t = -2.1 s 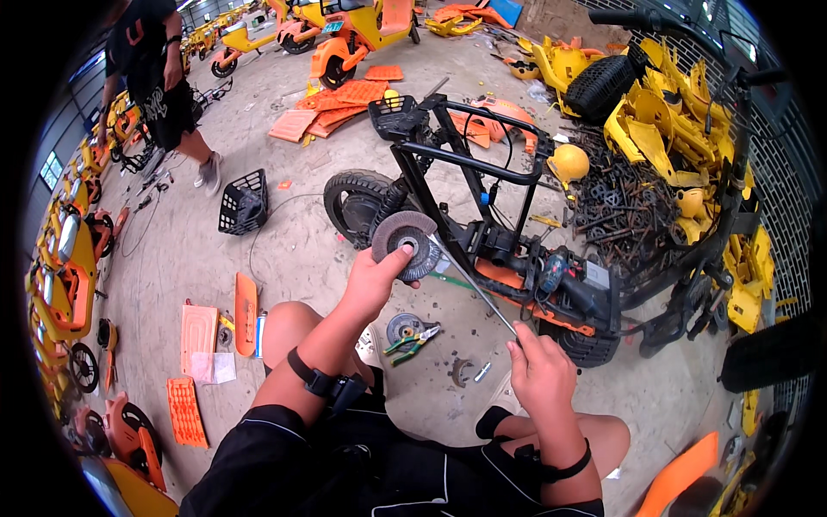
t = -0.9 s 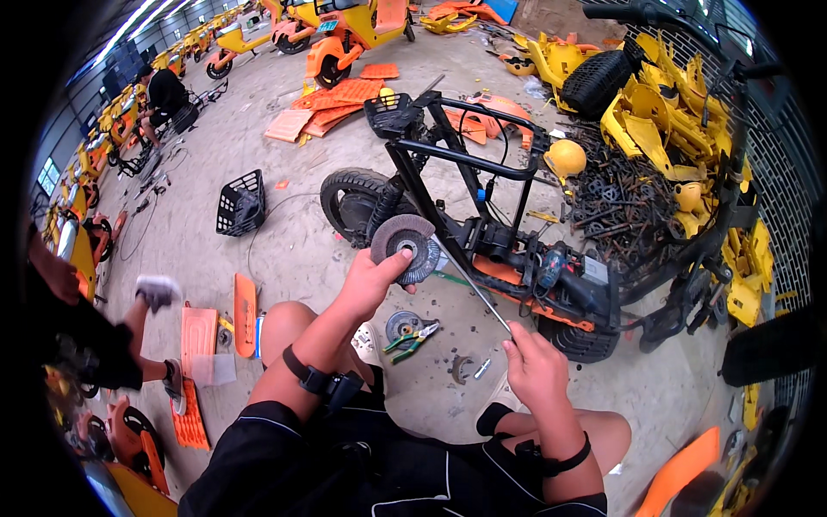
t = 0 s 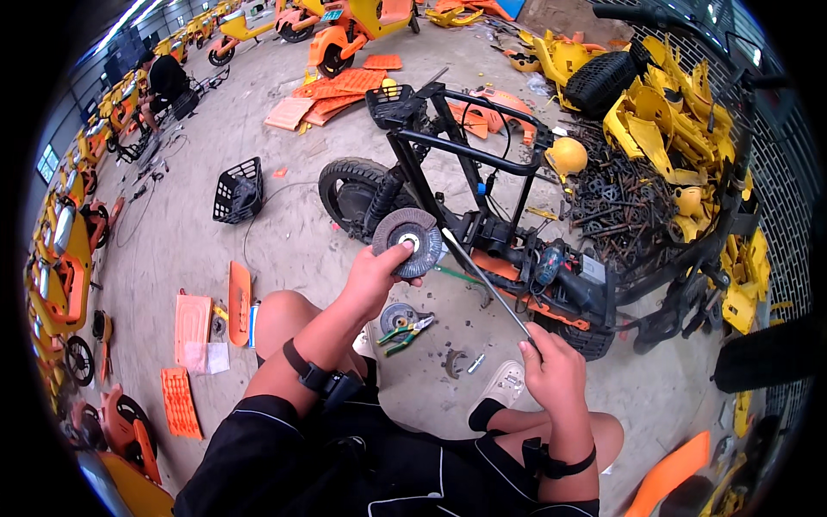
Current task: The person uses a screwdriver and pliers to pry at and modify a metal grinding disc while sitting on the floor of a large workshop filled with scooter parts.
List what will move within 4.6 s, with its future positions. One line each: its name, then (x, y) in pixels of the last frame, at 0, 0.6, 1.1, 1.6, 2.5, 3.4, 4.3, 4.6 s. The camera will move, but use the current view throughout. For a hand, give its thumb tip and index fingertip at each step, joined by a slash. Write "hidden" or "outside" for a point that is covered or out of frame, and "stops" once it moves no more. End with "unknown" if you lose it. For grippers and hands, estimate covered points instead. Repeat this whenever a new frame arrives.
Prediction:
worn grey-brown flap grinding disc: (407, 243) (411, 247) (409, 246) (412, 246) (376, 218) (374, 218) (405, 245) (402, 244)
long screwdriver with black handle: (496, 295) (493, 295) (474, 307) (538, 298) (463, 317) (462, 315) (482, 308) (477, 307)
left hand: (407, 242)/(416, 243) (414, 248)/(421, 246) (417, 255)/(425, 253) (406, 243)/(419, 250) (375, 225)/(386, 214) (373, 221)/(383, 211) (405, 250)/(408, 239) (400, 235)/(406, 229)
right hand: (525, 346)/(530, 328) (523, 342)/(526, 322) (488, 346)/(485, 335) (537, 331)/(531, 323) (491, 360)/(492, 342) (490, 358)/(491, 342) (505, 350)/(508, 331) (499, 352)/(503, 334)

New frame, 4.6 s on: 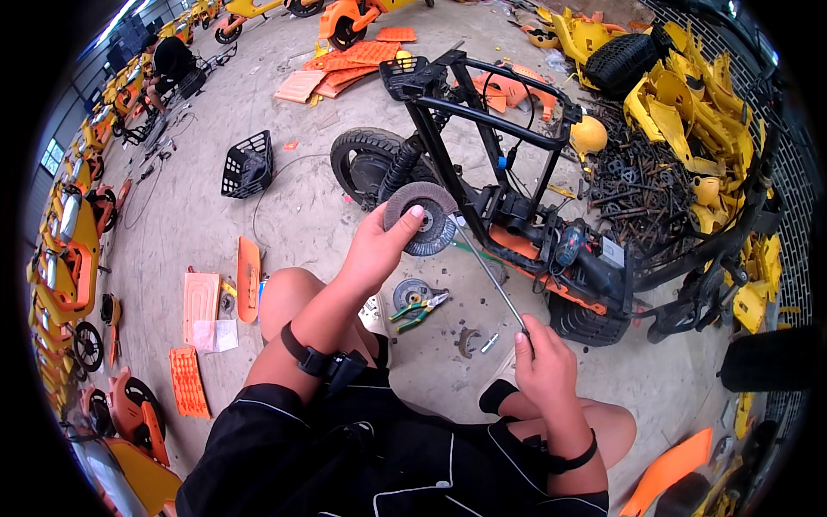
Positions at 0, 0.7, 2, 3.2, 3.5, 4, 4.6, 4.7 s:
worn grey-brown flap grinding disc: (421, 218) (419, 219) (427, 227) (432, 233) (434, 233) (436, 233) (391, 199) (396, 199)
long screwdriver with black handle: (499, 288) (482, 294) (496, 300) (513, 294) (542, 298) (528, 290) (498, 336) (494, 329)
left hand: (419, 210)/(425, 203) (418, 214)/(428, 222) (428, 223)/(438, 222) (434, 225)/(443, 229) (434, 228)/(444, 227) (434, 225)/(444, 227) (389, 192)/(397, 191) (392, 193)/(400, 193)
right hand: (520, 337)/(525, 318) (494, 335)/(491, 332) (513, 336)/(511, 333) (536, 335)/(541, 325) (538, 319)/(523, 327) (549, 337)/(550, 328) (510, 351)/(516, 351) (506, 348)/(511, 350)

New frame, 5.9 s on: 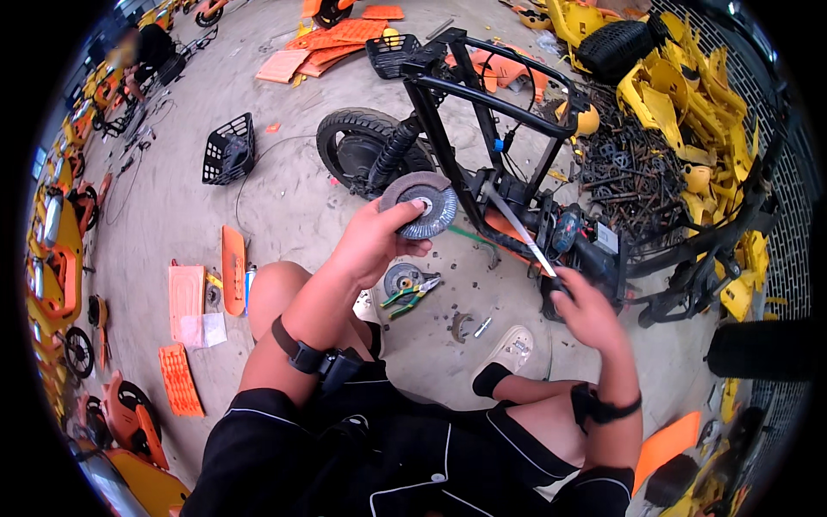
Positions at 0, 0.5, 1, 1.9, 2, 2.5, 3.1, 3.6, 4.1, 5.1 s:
worn grey-brown flap grinding disc: (420, 206) (429, 214) (444, 221) hidden hidden hidden hidden hidden (439, 209) (448, 210)
long screwdriver with black handle: (535, 249) (541, 268) (537, 290) (526, 250) (528, 245) hidden hidden (506, 221) (542, 278) (543, 274)
left hand: (420, 201)/(428, 202) (417, 211)/(429, 216) (448, 217)/(444, 199) (459, 180)/(455, 167) (473, 183)/(469, 170) (519, 202)/(514, 190) (496, 189)/(493, 178) (409, 156)/(409, 147) (437, 207)/(431, 168) (445, 208)/(439, 163)
right hand: (556, 296)/(558, 271) (562, 337)/(561, 308) (563, 339)/(561, 311) (527, 292)/(525, 280) (528, 286)/(527, 273) (527, 279)/(525, 267) (527, 218)/(514, 212) (502, 279)/(504, 267) (562, 324)/(568, 308) (569, 323)/(577, 308)

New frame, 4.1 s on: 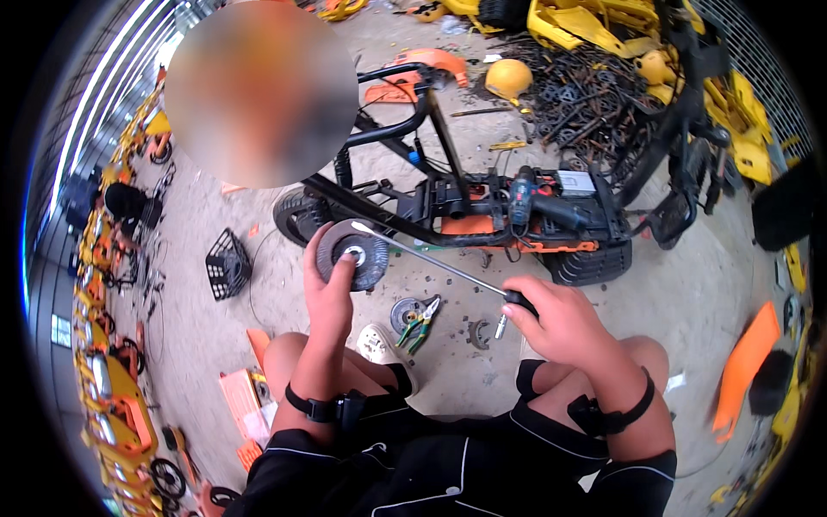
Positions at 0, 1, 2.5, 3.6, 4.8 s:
worn grey-brown flap grinding disc: (353, 256) (345, 258) (326, 244) stops
long screwdriver with black handle: (463, 274) (466, 269) (448, 263) (430, 299) (432, 276)
left hand: (347, 256)/(331, 225) (340, 259)/(320, 224) (315, 250)/(307, 221) (319, 255)/(302, 225) (323, 250)/(311, 224)
right hand: (508, 311)/(510, 290) (519, 305)/(519, 285) (473, 308)/(470, 302) (460, 333)/(453, 331) (474, 314)/(476, 296)

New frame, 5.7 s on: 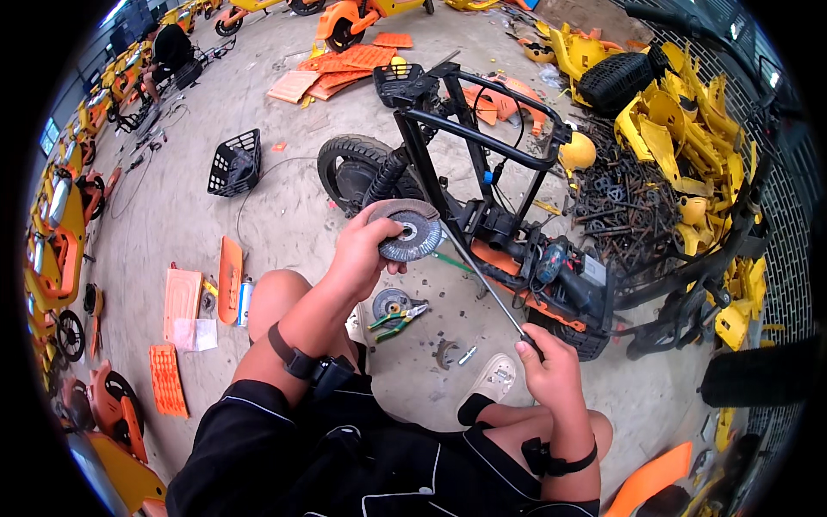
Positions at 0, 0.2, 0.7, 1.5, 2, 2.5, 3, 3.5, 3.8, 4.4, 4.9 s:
worn grey-brown flap grinding disc: (406, 230) (409, 232) (412, 236) (451, 278) (413, 232) (420, 245) (422, 247) (432, 246) (406, 225) (420, 237) (421, 242)
long screwdriver with black handle: (498, 299) (499, 297) (501, 303) (560, 286) (506, 302) (515, 309) (504, 316) (506, 315) (590, 287) (513, 300) (502, 304)
left hand: (396, 227)/(409, 208) (399, 227)/(410, 208) (406, 230)/(413, 208) (443, 268)/(445, 241) (404, 230)/(419, 217) (417, 240)/(421, 216) (417, 244)/(421, 221) (429, 249)/(431, 223) (399, 225)/(406, 204) (413, 230)/(418, 211) (419, 237)/(424, 219)
right hand: (522, 346)/(527, 328) (524, 346)/(531, 329) (526, 347)/(531, 330) (556, 312)/(541, 313) (531, 352)/(534, 339) (544, 353)/(549, 338) (522, 354)/(529, 340) (530, 332)/(509, 333) (593, 307)/(576, 305) (540, 350)/(546, 335) (527, 350)/(532, 337)

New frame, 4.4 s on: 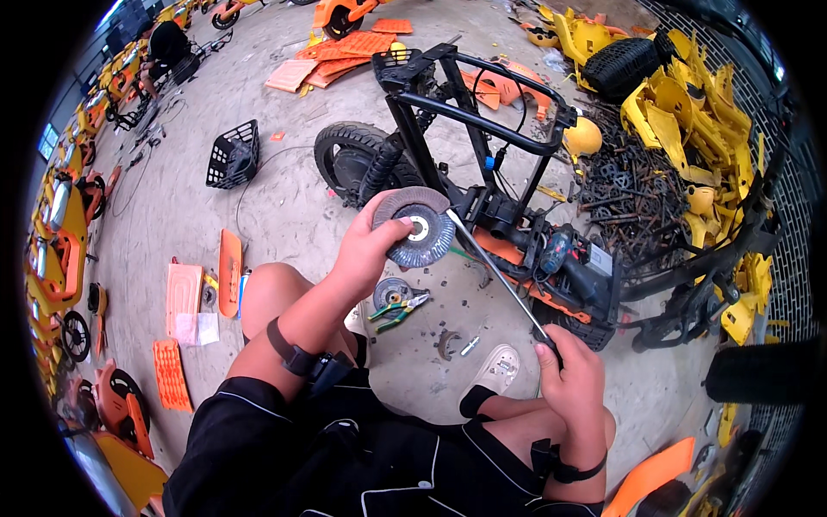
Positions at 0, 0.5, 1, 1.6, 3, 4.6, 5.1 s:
worn grey-brown flap grinding disc: (415, 227) (416, 233) (414, 218) (399, 194) (409, 224) (418, 239) (438, 246)
long screwdriver with black handle: (514, 295) (503, 298) (482, 296) (443, 294) (502, 277) (511, 297) (568, 283)
left hand: (407, 221)/(413, 200) (414, 228)/(419, 209) (411, 215)/(418, 200) (395, 197)/(394, 176) (396, 219)/(415, 216) (415, 236)/(418, 213) (432, 243)/(439, 225)
right hand: (542, 348)/(548, 332) (529, 348)/(534, 334) (494, 348)/(492, 342) (457, 340)/(439, 339) (514, 347)/(520, 329) (541, 347)/(545, 329) (568, 324)/(553, 320)

